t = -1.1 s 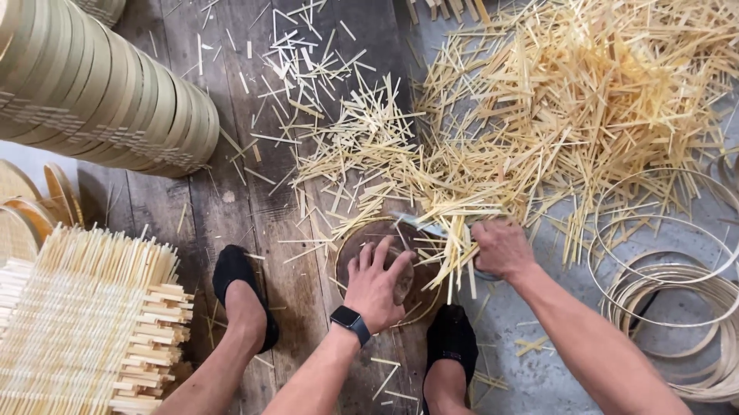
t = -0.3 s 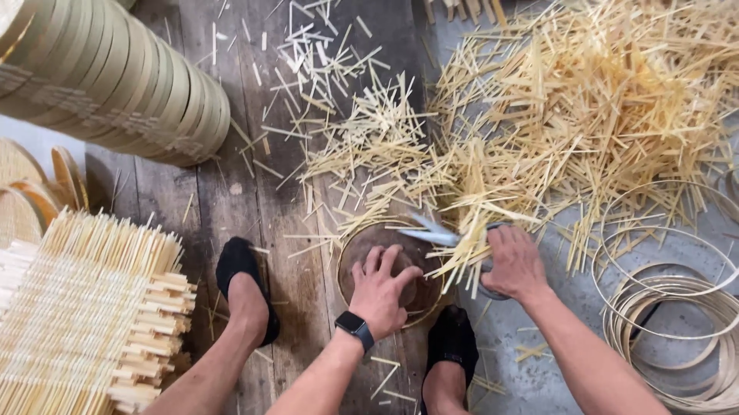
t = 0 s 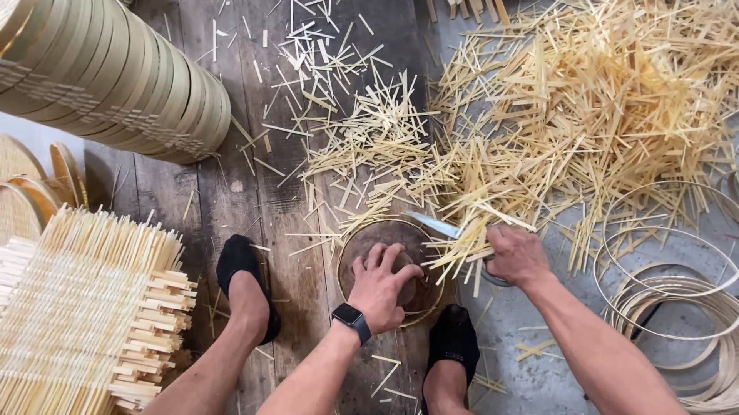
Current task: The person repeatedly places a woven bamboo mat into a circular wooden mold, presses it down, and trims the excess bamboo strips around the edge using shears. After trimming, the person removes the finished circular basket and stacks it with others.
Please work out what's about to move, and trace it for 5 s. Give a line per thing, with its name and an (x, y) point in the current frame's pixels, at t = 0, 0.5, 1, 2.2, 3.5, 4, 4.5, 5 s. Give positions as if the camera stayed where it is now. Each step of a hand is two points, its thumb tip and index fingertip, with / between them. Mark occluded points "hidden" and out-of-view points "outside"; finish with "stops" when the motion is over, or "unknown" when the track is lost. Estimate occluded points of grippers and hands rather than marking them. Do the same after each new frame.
metal shears: (462, 237) (450, 242) (457, 237) (452, 246) (529, 210) stops
round wooden mold: (390, 272) (392, 286) (392, 279) (394, 287) (406, 272) (401, 278) (397, 262) (398, 267)
round woven bamboo basket: (390, 274) (392, 288) (392, 281) (394, 288) (406, 273) (401, 280) (397, 264) (398, 269)
left hand: (394, 312)/(419, 274) (371, 337)/(417, 314) (420, 309)/(406, 254) (384, 330)/(423, 297) (394, 217)/(384, 220) (354, 269)/(348, 267) (362, 290)/(370, 290) (373, 298)/(376, 292)
right hand: (497, 253)/(497, 241) (481, 253)/(484, 236) (493, 253)/(493, 241) (470, 267)/(482, 239) (442, 246)/(447, 248) (452, 278)/(452, 275) (446, 287)/(439, 284) (443, 289)/(441, 284)

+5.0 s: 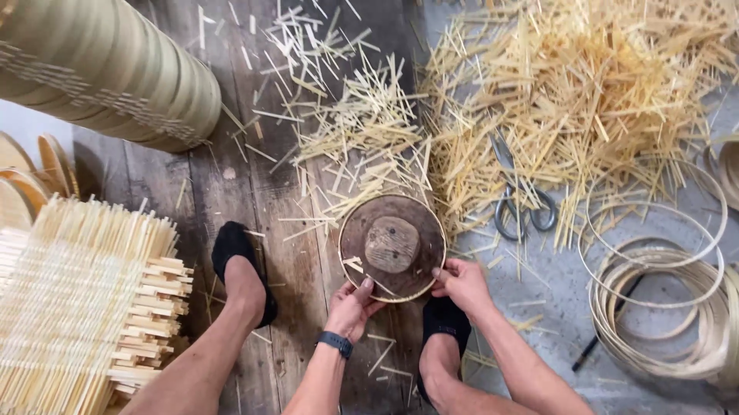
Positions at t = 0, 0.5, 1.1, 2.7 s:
round wooden mold: (391, 247) (429, 239) (495, 253) (431, 272)
round woven bamboo basket: (391, 249) (416, 223) (360, 223) outside
left hand: (367, 277)/(370, 272) (404, 258)/(395, 232) (336, 269)/(326, 252) outside
right hand: (436, 267)/(434, 262) (421, 264)/(443, 232) (523, 267)/(511, 240) (462, 283)/(438, 268)

